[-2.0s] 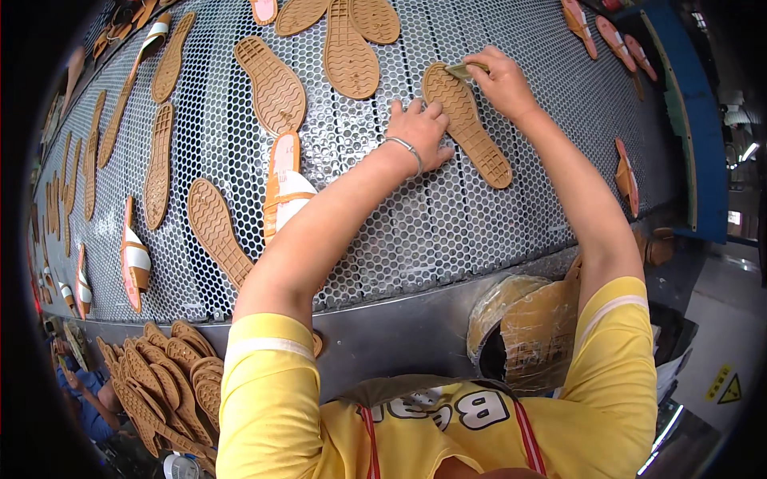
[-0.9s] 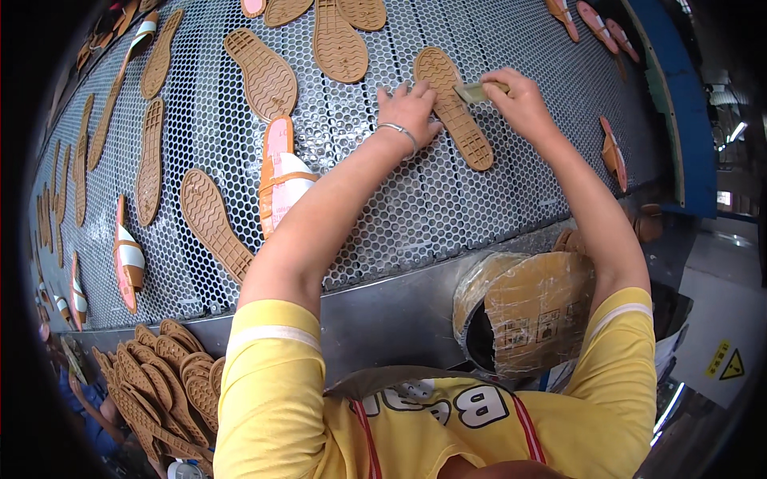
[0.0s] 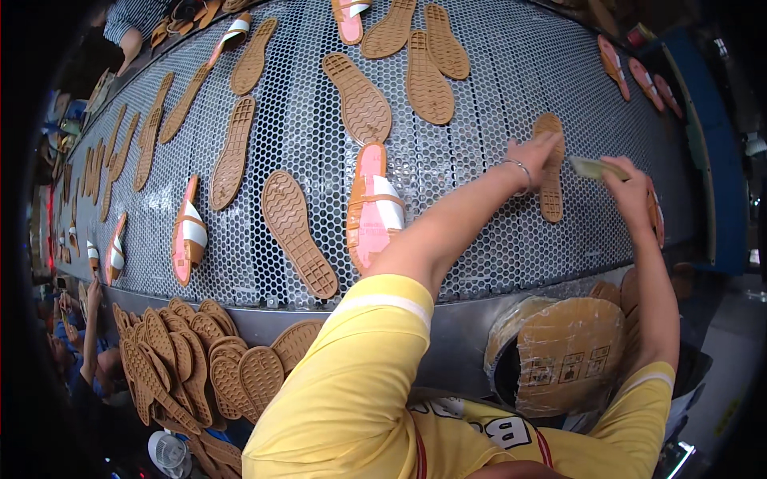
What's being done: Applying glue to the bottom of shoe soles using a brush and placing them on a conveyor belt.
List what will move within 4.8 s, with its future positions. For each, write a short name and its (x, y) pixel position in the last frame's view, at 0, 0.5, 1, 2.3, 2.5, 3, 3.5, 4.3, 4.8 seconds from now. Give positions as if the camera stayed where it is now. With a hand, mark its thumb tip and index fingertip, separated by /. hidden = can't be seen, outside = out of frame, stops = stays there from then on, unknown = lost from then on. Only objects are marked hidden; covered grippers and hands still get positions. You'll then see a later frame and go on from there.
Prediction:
brown rubber shoe sole: (549, 168) (567, 159) stops
brown rubber shoe sole: (358, 99) (358, 98) (346, 106) (125, 388) (118, 394) (155, 342) (154, 340) (155, 338) (156, 360)
brown rubber shoe sole: (428, 81) (428, 81) (428, 81) (259, 118) (266, 117) (220, 178) (317, 382) (267, 360) (278, 358)
brown rubber shoe sole: (389, 29) (389, 29) (389, 29) hidden hidden (210, 182) (300, 381) (287, 365) (281, 358)
left hand: (544, 173)/(553, 134) (370, 115)/(374, 81) (351, 135)/(360, 122) (128, 389)/(117, 382) (123, 397)/(114, 391) (169, 332)/(166, 322) (172, 344)/(161, 327) (180, 343)/(153, 315) (169, 362)/(157, 347)
right hand: (602, 175)/(597, 163) (514, 156)/(508, 145) (386, 67)/(388, 52) (270, 157)/(261, 138) (275, 146)/(272, 139) (271, 129)/(279, 113) (365, 370)/(363, 351) (273, 344)/(268, 329) (300, 341)/(281, 327)

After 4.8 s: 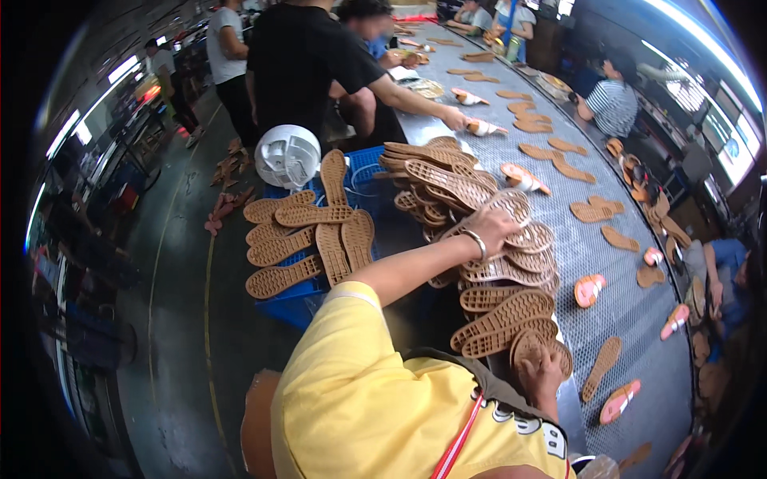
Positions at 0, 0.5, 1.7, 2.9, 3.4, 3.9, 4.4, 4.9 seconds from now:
pale green glue brush: hidden hidden (565, 477) (594, 446) (602, 436) (582, 422) (566, 415) (566, 422)
brown rubber shoe sole: (539, 352) (538, 369) (538, 398) (568, 416) (577, 416) (574, 402) (583, 396) (585, 405)
left hand: (502, 240)/(517, 231) (533, 350)/(536, 347) (520, 401)/(549, 377) (575, 393)/(567, 413) (585, 409)/(577, 415) (587, 383)/(574, 404) (602, 380)/(593, 398) (606, 392)/(594, 412)
right hand: (527, 364)/(542, 347) (586, 399)/(583, 398) outside (598, 460)/(598, 453) (606, 447)/(607, 439) (585, 430)/(585, 423) (564, 427)/(570, 420) (559, 440)/(570, 431)

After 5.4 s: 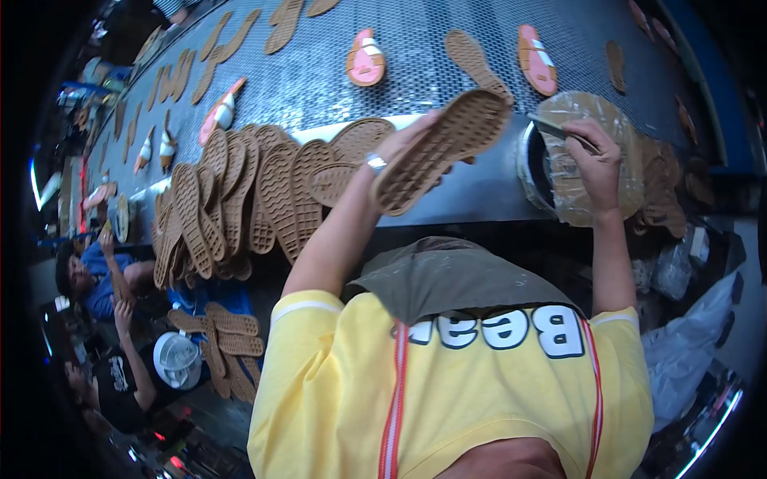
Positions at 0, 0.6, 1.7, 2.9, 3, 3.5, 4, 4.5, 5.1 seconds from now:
pale green glue brush: (556, 131) (543, 174) (509, 130) (445, 143) (431, 173) (425, 170) (384, 207) (432, 82) (482, 90)
brown rubber shoe sole: (441, 151) (421, 164) (426, 176) (423, 120) (419, 117) (411, 131) (386, 135) (378, 150) (343, 61)
left hand: (433, 112)/(466, 131) (400, 126)/(445, 137) (395, 143)/(438, 154) (388, 92)/(425, 97) (384, 87)/(424, 92) (368, 104)/(418, 105) (345, 115)/(393, 108) (333, 138)/(385, 129) (290, 57)/(293, 63)
right hand: (568, 140)/(565, 129) (555, 179)/(551, 170) (522, 141)/(519, 125) (452, 140)/(451, 137) (444, 175)/(442, 172) (454, 162)/(445, 151) (417, 212)/(407, 207) (444, 75)/(440, 69) (504, 81)/(498, 76)

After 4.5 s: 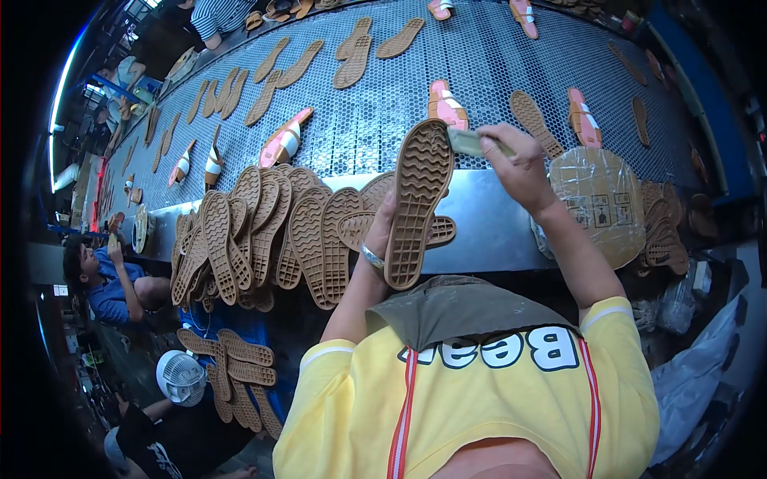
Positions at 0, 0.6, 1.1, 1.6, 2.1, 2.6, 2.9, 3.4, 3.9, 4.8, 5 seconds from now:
pale green glue brush: (475, 144) (513, 153) (552, 174) (529, 160) (523, 162) (512, 159) (501, 154) (486, 153) (469, 151) (458, 139) (462, 128)
brown rubber shoe sole: (418, 201) (385, 123) stops
bunch of brown shoe soles: (400, 38) (400, 38) (392, 34) (400, 39) (350, 48) (343, 32) (334, 40) (293, 61) (275, 76) (252, 91) (232, 109)
left hand: (386, 186)/(427, 182) (332, 102)/(332, 109) (403, 55)/(395, 54) (399, 57)/(395, 50) (362, 76)/(349, 73) (360, 48)/(339, 48) (344, 51)/(329, 52) (298, 78)/(287, 88) (284, 84)/(274, 91) (265, 78)/(253, 83) (245, 92)/(234, 92)
right hand: (485, 139)/(482, 133) (532, 145)/(527, 141) (568, 169)/(565, 168) (541, 151)/(538, 152) (535, 155)/(532, 155) (524, 149)/(523, 151) (512, 143)/(511, 145) (495, 141)/(495, 143) (480, 138)/(480, 140) (460, 129)/(473, 105) (475, 116)/(480, 96)

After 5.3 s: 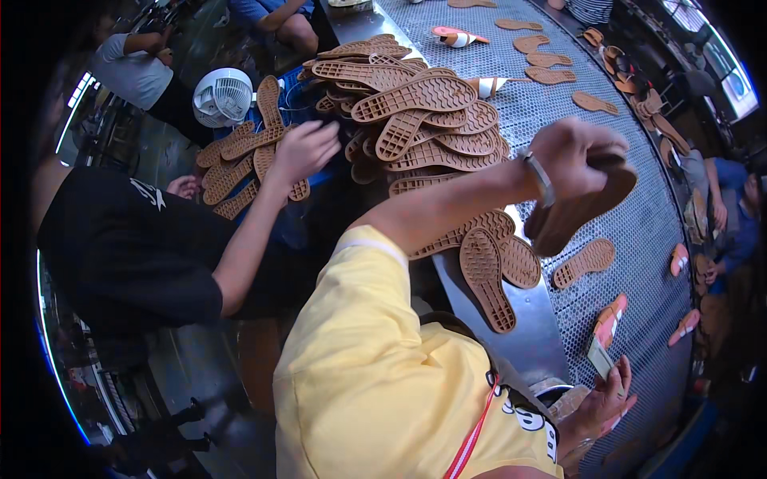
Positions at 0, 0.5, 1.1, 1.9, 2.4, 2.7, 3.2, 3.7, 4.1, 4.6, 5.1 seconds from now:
pale green glue brush: (602, 360) (575, 375) (562, 377) (564, 355) (568, 331) (567, 311) (561, 339) (559, 396) (552, 386) (547, 386) (543, 380)
brown rubber shoe sole: (485, 278) (485, 278) (485, 278) (485, 278) (485, 278) (485, 278) (485, 278) (487, 269) (497, 271) (492, 265) (521, 309)
bunch of brown shoe soles: (581, 201) (515, 269) (525, 247) (404, 136) (389, 74) (398, 77) (422, 85) (424, 95) stops
left hand: (606, 178)/(622, 146) (515, 279)/(516, 239) (516, 264)/(517, 236) (398, 118)/(414, 124) (403, 86)/(367, 56) (410, 98)/(375, 51) (422, 88)/(416, 60) (468, 293)/(483, 265) (472, 289)/(481, 271) (475, 252)/(472, 246) (509, 263)/(528, 293)
right hand: (616, 371)/(624, 357) (593, 386)/(598, 372) (579, 388)/(583, 376) (581, 367)/(584, 355) (586, 338)/(587, 327) (588, 317)/(588, 307) (580, 349)/(579, 340) (560, 402)/(566, 398) (551, 390)/(557, 388) (546, 391)/(552, 388) (549, 396)/(550, 387)

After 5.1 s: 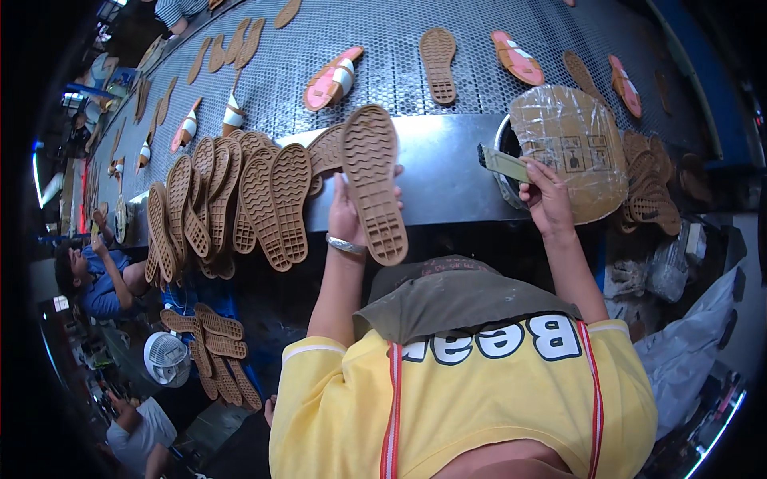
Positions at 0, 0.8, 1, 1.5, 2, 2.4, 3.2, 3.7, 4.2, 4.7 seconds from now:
pale green glue brush: (507, 165) (428, 138) (404, 161) (382, 216) (378, 249) (382, 244) (402, 127) (398, 138) (389, 245) (357, 101)
brown rubber shoe sole: (374, 182) (388, 206) (384, 197) (370, 176) (375, 170) (388, 178) (378, 209) (360, 207) (330, 166) (357, 193)
left hand: (337, 171)/(383, 156) (368, 197)/(392, 175) (359, 177)/(393, 169) (336, 151)/(377, 143) (351, 139)/(387, 137) (366, 142)/(398, 141) (337, 186)/(393, 172) (317, 200)/(366, 166) (290, 165)/(325, 144) (313, 190)/(355, 148)
right hand: (530, 166)/(522, 159) (448, 135)/(436, 127) (424, 157)/(413, 150) (398, 213)/(388, 207) (402, 249)/(386, 243) (422, 239)/(399, 248) (433, 131)/(418, 119) (407, 130)/(403, 128) (401, 236)/(401, 236) (385, 99)/(372, 90)

